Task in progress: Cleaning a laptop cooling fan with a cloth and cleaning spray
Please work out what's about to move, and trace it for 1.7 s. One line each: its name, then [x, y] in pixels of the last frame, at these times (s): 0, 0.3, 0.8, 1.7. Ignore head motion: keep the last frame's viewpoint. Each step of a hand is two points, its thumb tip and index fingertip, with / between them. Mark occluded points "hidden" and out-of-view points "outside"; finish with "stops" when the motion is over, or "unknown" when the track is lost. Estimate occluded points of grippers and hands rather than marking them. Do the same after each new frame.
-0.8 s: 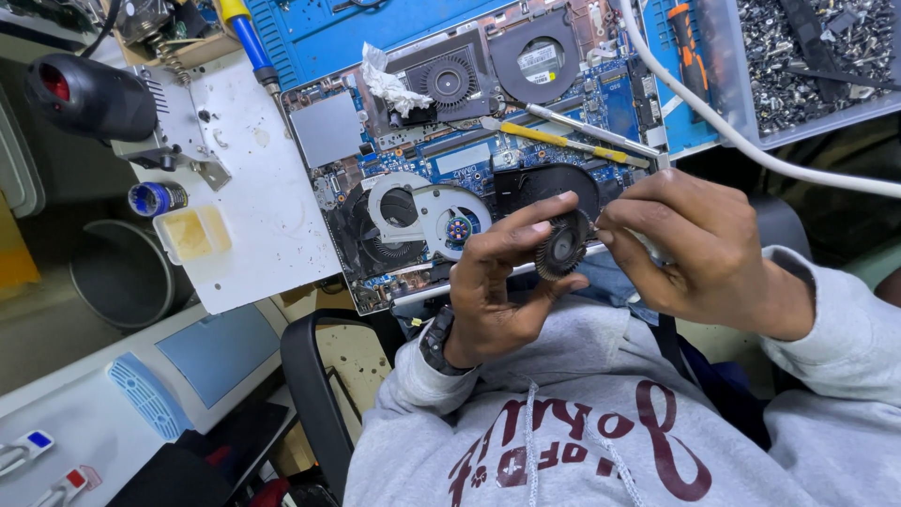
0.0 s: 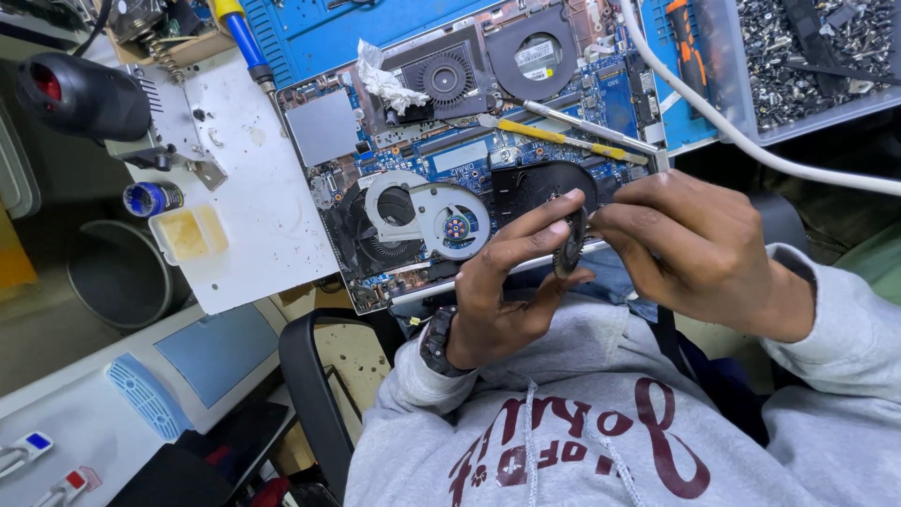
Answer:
right hand: [608, 222]/[601, 217] [606, 223]/[601, 215] [629, 248]/[597, 225] [623, 276]/[593, 248]

